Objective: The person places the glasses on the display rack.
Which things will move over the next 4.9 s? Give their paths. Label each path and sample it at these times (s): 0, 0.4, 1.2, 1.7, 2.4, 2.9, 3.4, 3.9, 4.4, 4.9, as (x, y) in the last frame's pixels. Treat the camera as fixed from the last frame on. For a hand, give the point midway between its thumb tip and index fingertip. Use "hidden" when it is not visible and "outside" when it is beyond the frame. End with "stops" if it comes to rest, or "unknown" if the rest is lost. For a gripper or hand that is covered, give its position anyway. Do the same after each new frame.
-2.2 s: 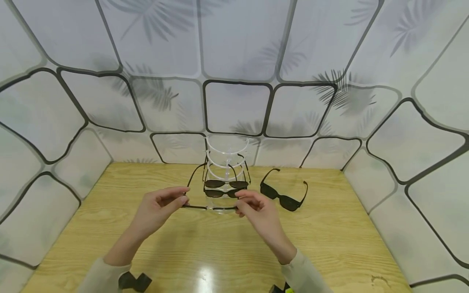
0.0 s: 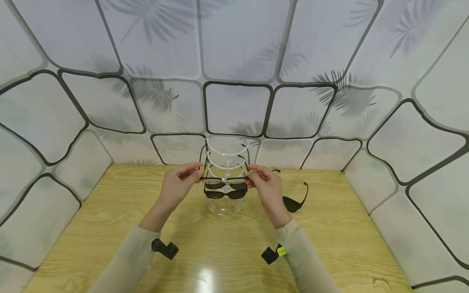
left hand: (202, 168) (203, 166) (205, 163) (206, 161) (207, 163) (208, 163) (208, 163) (208, 163) (204, 162) (213, 182)
right hand: (248, 170) (248, 167) (248, 163) (249, 162) (249, 164) (249, 164) (249, 164) (249, 164) (252, 163) (269, 173)

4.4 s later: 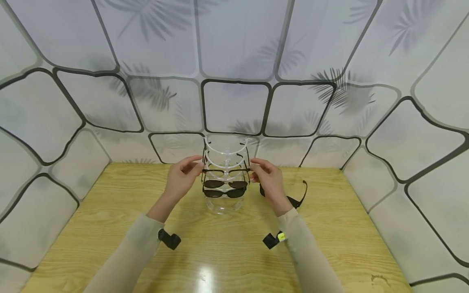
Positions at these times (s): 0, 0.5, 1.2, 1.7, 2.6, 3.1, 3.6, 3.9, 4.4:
thick-framed black sunglasses: (291, 201) (291, 201) (291, 201) (291, 201) (279, 196) (279, 196) (284, 199) (287, 198) (291, 194)
left hand: (203, 161) (211, 181) (258, 202) (265, 192) (265, 183) (266, 183) (268, 185) (270, 185) (274, 182)
right hand: (251, 162) (268, 172) (293, 187) (299, 193) (301, 198) (301, 198) (306, 198) (310, 196) (313, 190)

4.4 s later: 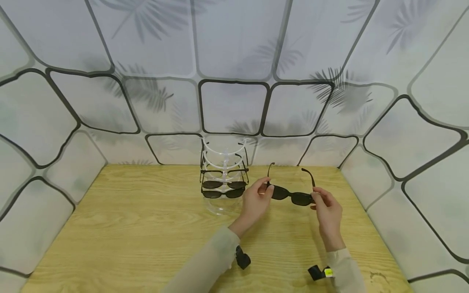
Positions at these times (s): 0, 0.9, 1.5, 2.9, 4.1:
thick-framed black sunglasses: (290, 195) (296, 187) (290, 180) (251, 162) (230, 157)
left hand: (273, 182) (275, 174) (269, 167) (228, 150) (204, 147)
right hand: (312, 190) (318, 178) (314, 171) (277, 151) (252, 144)

